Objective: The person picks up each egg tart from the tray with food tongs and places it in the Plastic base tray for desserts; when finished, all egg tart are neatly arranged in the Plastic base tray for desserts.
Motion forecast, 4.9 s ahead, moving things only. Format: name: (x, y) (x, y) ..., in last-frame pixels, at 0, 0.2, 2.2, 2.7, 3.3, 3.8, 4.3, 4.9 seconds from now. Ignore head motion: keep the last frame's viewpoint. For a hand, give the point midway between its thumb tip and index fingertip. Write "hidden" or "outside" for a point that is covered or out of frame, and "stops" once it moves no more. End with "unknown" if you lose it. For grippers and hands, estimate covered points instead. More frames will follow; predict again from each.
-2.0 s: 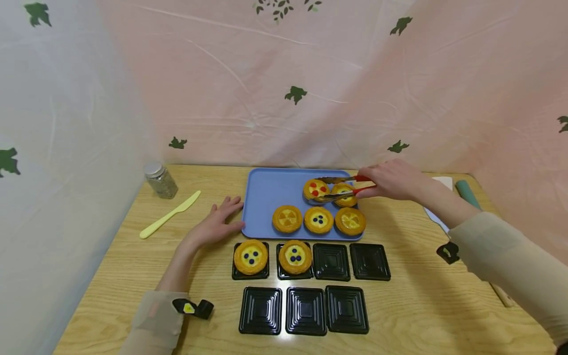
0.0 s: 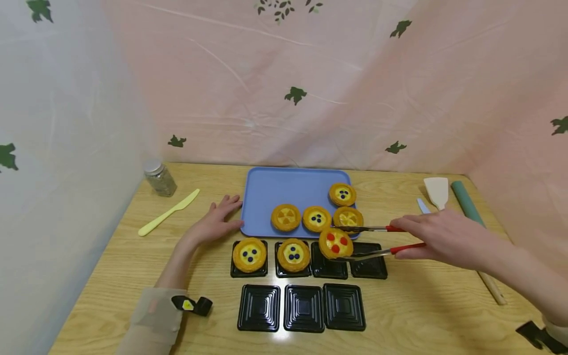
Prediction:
metal tongs with red handles: (386, 240) (385, 244) (379, 247) (379, 247) (379, 246) (389, 218) (401, 188) (393, 193)
egg tart with red fruit: (335, 244) (336, 249) (332, 256) stops
right hand: (393, 243) (391, 247) (384, 251) (385, 251) (385, 249) (397, 222) (407, 194) (399, 197)

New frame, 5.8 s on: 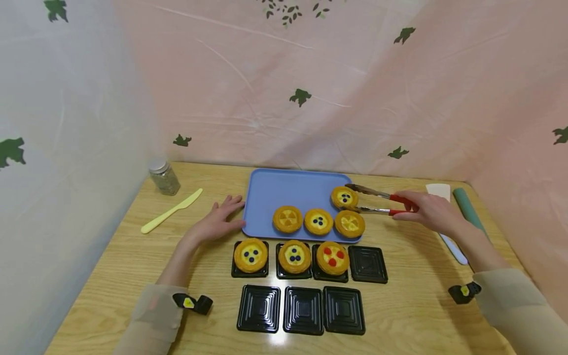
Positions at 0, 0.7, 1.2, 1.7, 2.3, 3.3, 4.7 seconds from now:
metal tongs with red handles: (388, 204) (388, 204) (388, 204) (388, 204) (387, 203) (407, 197) (429, 258)
egg tart with blueberries: (344, 198) (344, 198) (344, 198) (344, 197) (345, 196) (359, 191) (373, 251)
right hand: (395, 209) (393, 208) (394, 208) (394, 207) (394, 206) (414, 204) (438, 264)

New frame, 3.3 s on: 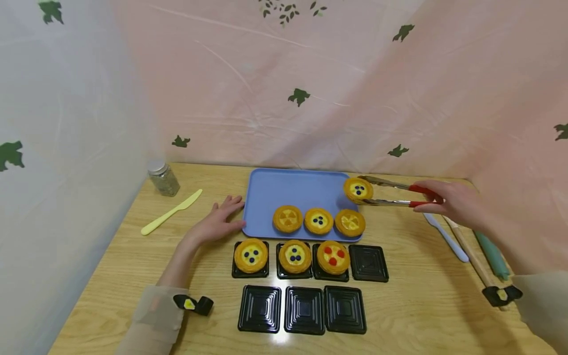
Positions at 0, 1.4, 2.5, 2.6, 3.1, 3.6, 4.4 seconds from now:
metal tongs with red handles: (407, 195) (430, 256) (428, 261) stops
egg tart with blueberries: (359, 190) (373, 251) (373, 256) stops
right hand: (414, 202) (439, 262) (437, 267) (437, 267) unknown

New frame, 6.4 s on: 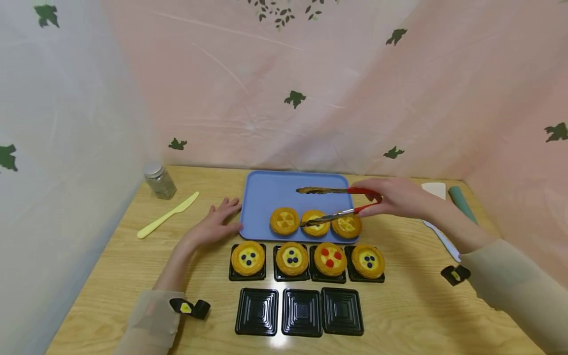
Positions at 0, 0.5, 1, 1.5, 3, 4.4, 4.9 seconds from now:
metal tongs with red handles: (347, 201) (329, 209) (326, 210) stops
right hand: (356, 206) (338, 211) (334, 212) stops

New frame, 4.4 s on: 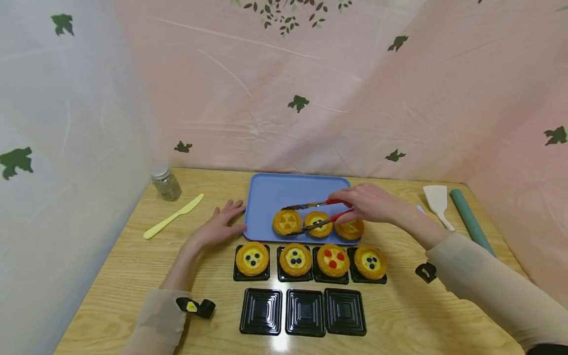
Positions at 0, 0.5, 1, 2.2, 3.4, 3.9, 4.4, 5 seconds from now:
metal tongs with red handles: (324, 212) (324, 211) (328, 207) (302, 280) stops
egg tart with yellow fruit wedges: (287, 223) (287, 222) (289, 218) (262, 306) stops
right hand: (334, 214) (334, 213) (337, 210) (312, 276) stops

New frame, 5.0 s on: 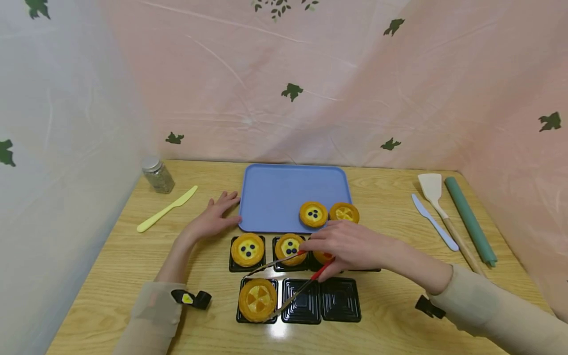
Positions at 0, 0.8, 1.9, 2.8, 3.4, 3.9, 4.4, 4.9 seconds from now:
metal tongs with red handles: (297, 270) (353, 209) (359, 208) (354, 208) (353, 209) (353, 209) (353, 209) (356, 202)
right hand: (309, 266) (359, 213) (367, 211) (363, 211) (362, 212) (361, 212) (361, 212) (365, 207)

